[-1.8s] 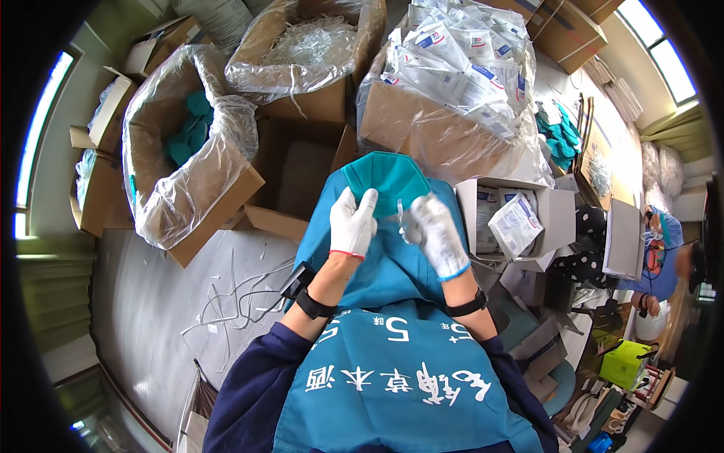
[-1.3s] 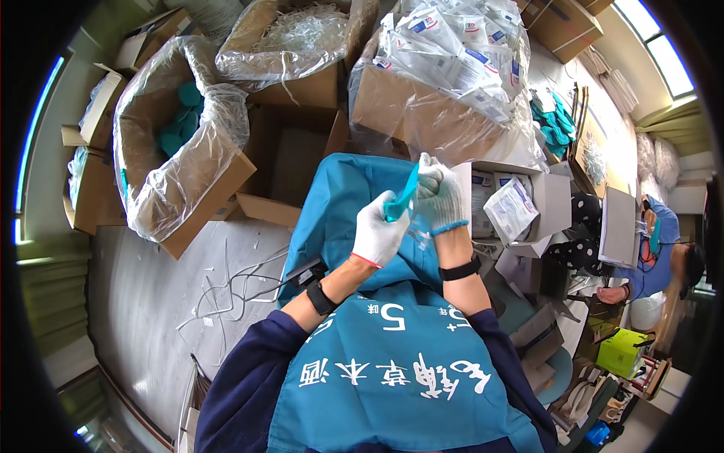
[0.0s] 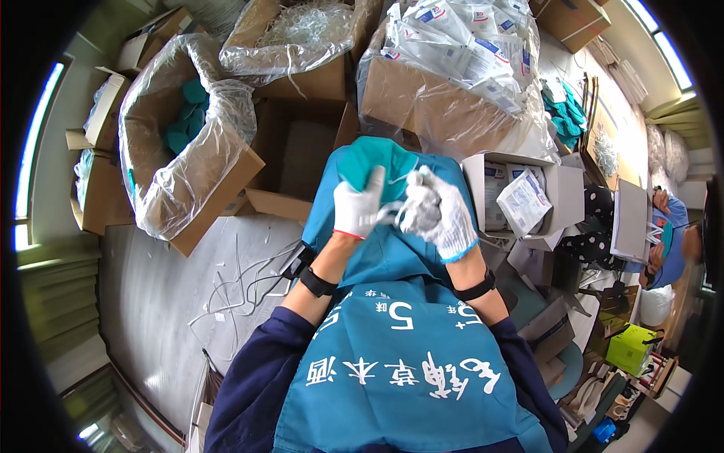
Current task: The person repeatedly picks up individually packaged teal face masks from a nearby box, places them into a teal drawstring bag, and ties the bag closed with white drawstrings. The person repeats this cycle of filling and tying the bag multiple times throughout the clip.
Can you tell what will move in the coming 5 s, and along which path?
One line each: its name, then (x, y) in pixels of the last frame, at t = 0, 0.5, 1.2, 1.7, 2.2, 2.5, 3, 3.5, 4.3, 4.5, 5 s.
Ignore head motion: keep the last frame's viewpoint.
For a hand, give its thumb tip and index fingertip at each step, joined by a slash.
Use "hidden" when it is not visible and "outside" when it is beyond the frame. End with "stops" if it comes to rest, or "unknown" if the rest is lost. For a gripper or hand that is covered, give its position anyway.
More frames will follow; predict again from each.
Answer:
teal face mask: (378, 166) (304, 181) (194, 90) stops
white elastic ear loops: (402, 198) (491, 149) (446, 176) (435, 168) (427, 178) (423, 189) (450, 206) (397, 216) (454, 228) (570, 199) (411, 217)
left hand: (382, 171)/(385, 165) (316, 187)/(316, 181) (419, 209)/(424, 184) (420, 172)/(429, 189) (413, 181)/(421, 197) (428, 195)/(432, 213) (420, 221)/(410, 243) (404, 231)/(401, 235) (443, 226)/(436, 252) (390, 236)/(380, 256) (328, 151)/(321, 144)
right hand: (427, 167)/(418, 178) (498, 147)/(486, 143) (471, 156)/(454, 163) (457, 163)/(441, 160) (458, 170)/(443, 168) (441, 181)/(428, 180) (500, 169)/(489, 164) (433, 194)/(434, 171) (485, 197)/(483, 204) (584, 204)/(581, 225) (457, 189)/(443, 200)

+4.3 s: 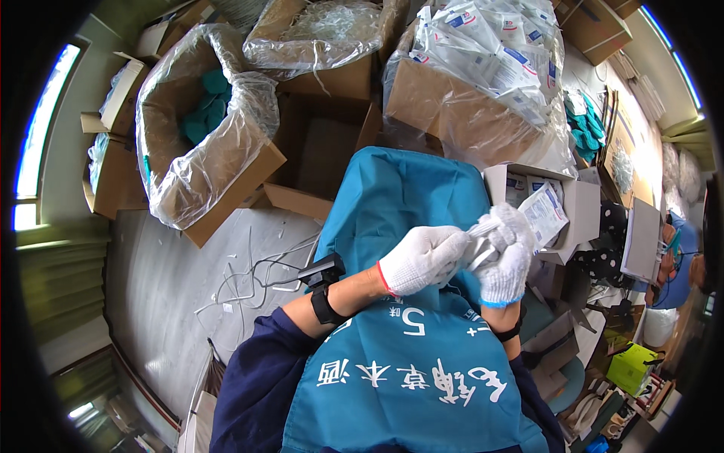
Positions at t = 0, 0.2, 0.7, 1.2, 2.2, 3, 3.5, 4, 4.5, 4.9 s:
white elastic ear loops: (475, 240) (587, 217) (431, 224) (413, 176) hidden hidden hidden hidden hidden hidden
white plastic mask packet: (542, 215) (542, 215) (542, 215) (542, 215) (540, 214) (488, 207) (439, 247) (434, 251) (431, 257) (425, 259)
left hand: (465, 237)/(457, 263) (412, 243)/(401, 263) (351, 153)/(344, 144) (411, 186)/(410, 195) (326, 191)/(329, 189) (449, 189)/(451, 176) (416, 225)/(423, 211) (412, 229)/(419, 216) (417, 231)/(422, 223) (407, 232)/(405, 232)
right hand: (507, 211)/(505, 218) (600, 222)/(596, 244) (478, 199)/(464, 209) (440, 210)/(421, 203) (545, 208)/(554, 211) (454, 223)/(460, 202) (442, 227)/(448, 210) (439, 228)/(445, 214) (430, 228)/(433, 226) (420, 223)/(427, 222)

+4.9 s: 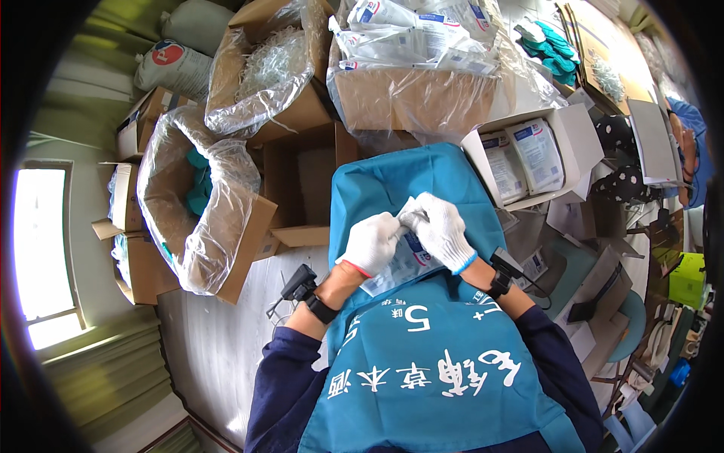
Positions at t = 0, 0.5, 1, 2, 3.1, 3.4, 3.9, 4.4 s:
white plastic mask packet: (403, 255) (397, 230) (404, 260) (381, 242) (382, 235) (368, 212) (376, 219) (385, 237)
teal face masks: hidden (391, 234) (384, 230) (368, 220) (355, 195) (344, 180) (362, 192) (374, 213)
left hand: (398, 231)/(396, 232) (389, 266)/(402, 261) (391, 233)/(391, 230) (356, 224)/(351, 233) (330, 215)/(347, 224) (320, 205)/(338, 218) (323, 181)/(331, 182) (377, 217)/(381, 211)
right hand: (405, 219)/(412, 216) (389, 218)/(394, 218) (405, 206)/(400, 203) (425, 188)/(429, 200) (402, 191)/(379, 202) (403, 241)/(386, 207) (415, 248)/(410, 222) (421, 249)/(422, 234)

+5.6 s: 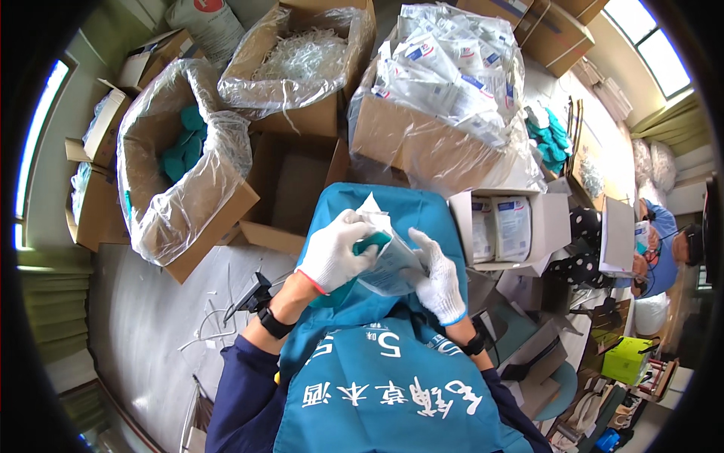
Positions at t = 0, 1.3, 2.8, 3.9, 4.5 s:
white plastic mask packet: (388, 255) (465, 120) (480, 117) stops
teal face masks: (358, 258) (344, 171) (390, 206) (372, 207) (359, 213)
bunch of white elastic ear loops: hidden hidden (379, 244) (401, 275) (381, 174)
left hand: (373, 246)/(371, 235) (327, 191)/(327, 186) (377, 205)/(372, 200) (380, 206)/(381, 209) (374, 229)/(377, 226)
right hand: (409, 271)/(411, 243) (444, 127)/(452, 136) (398, 217)/(392, 203) (430, 209)/(418, 222) (395, 150)/(385, 149)

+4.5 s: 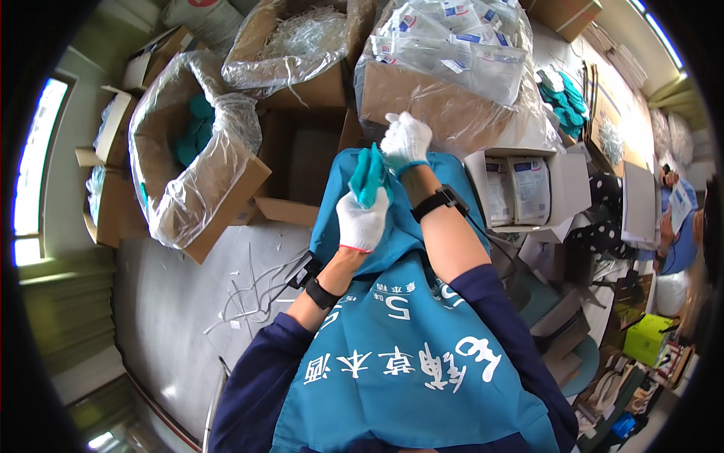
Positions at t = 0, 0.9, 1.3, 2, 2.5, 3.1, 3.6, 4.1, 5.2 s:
teal face masks: (368, 176) (369, 178) (347, 175) (344, 155) (364, 170) (274, 155) (202, 106) stops
bunch of white elastic ear loops: (390, 138) (395, 185) (375, 223) (363, 206) (386, 168) (414, 191) (433, 192) (456, 190) (481, 196)
left hand: (383, 189)/(387, 186) (325, 163)/(349, 161) (318, 153)/(324, 157) (304, 139)/(318, 139) (379, 166)/(378, 169) (244, 167)/(246, 164) (348, 185)/(353, 160) (427, 205)/(424, 222) (364, 175)/(374, 180)
right hand: (403, 113)/(393, 113) (387, 175)/(382, 175) (374, 193)/(372, 210) (354, 184)/(350, 184) (389, 149)/(391, 159) (417, 173)/(412, 178) (458, 163)/(444, 168) (474, 162)/(460, 162) (505, 165)/(509, 199)

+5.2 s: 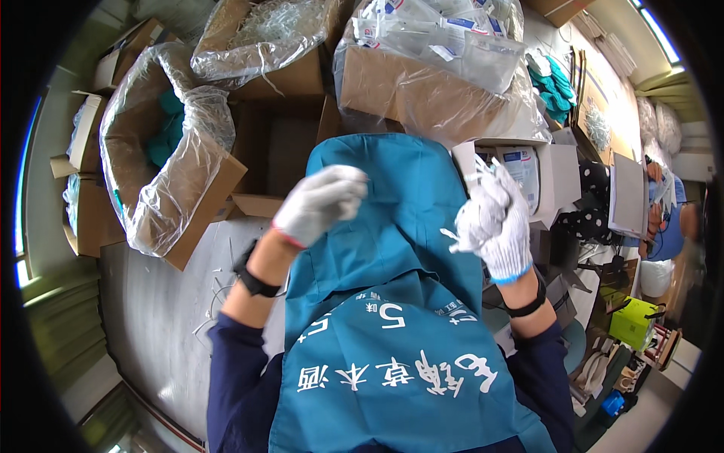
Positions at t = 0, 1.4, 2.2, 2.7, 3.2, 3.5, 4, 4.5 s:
bunch of white elastic ear loops: (475, 198) (469, 200) (455, 314) (440, 191) (363, 185) (275, 39) hidden hidden
left hand: (348, 178)/(359, 182) (441, 236)/(432, 249) (318, 273)/(309, 280) (348, 180)/(337, 156) (365, 188)/(369, 179) (278, 66)/(278, 47) (318, 140)/(317, 135) (324, 156)/(320, 142)
right hand: (501, 166)/(505, 202) (478, 162)/(464, 164) (444, 318)/(469, 318) (428, 188)/(409, 190) (402, 206)/(383, 195) (466, 218)/(447, 217) (477, 225)/(465, 226) (503, 181)/(528, 170)

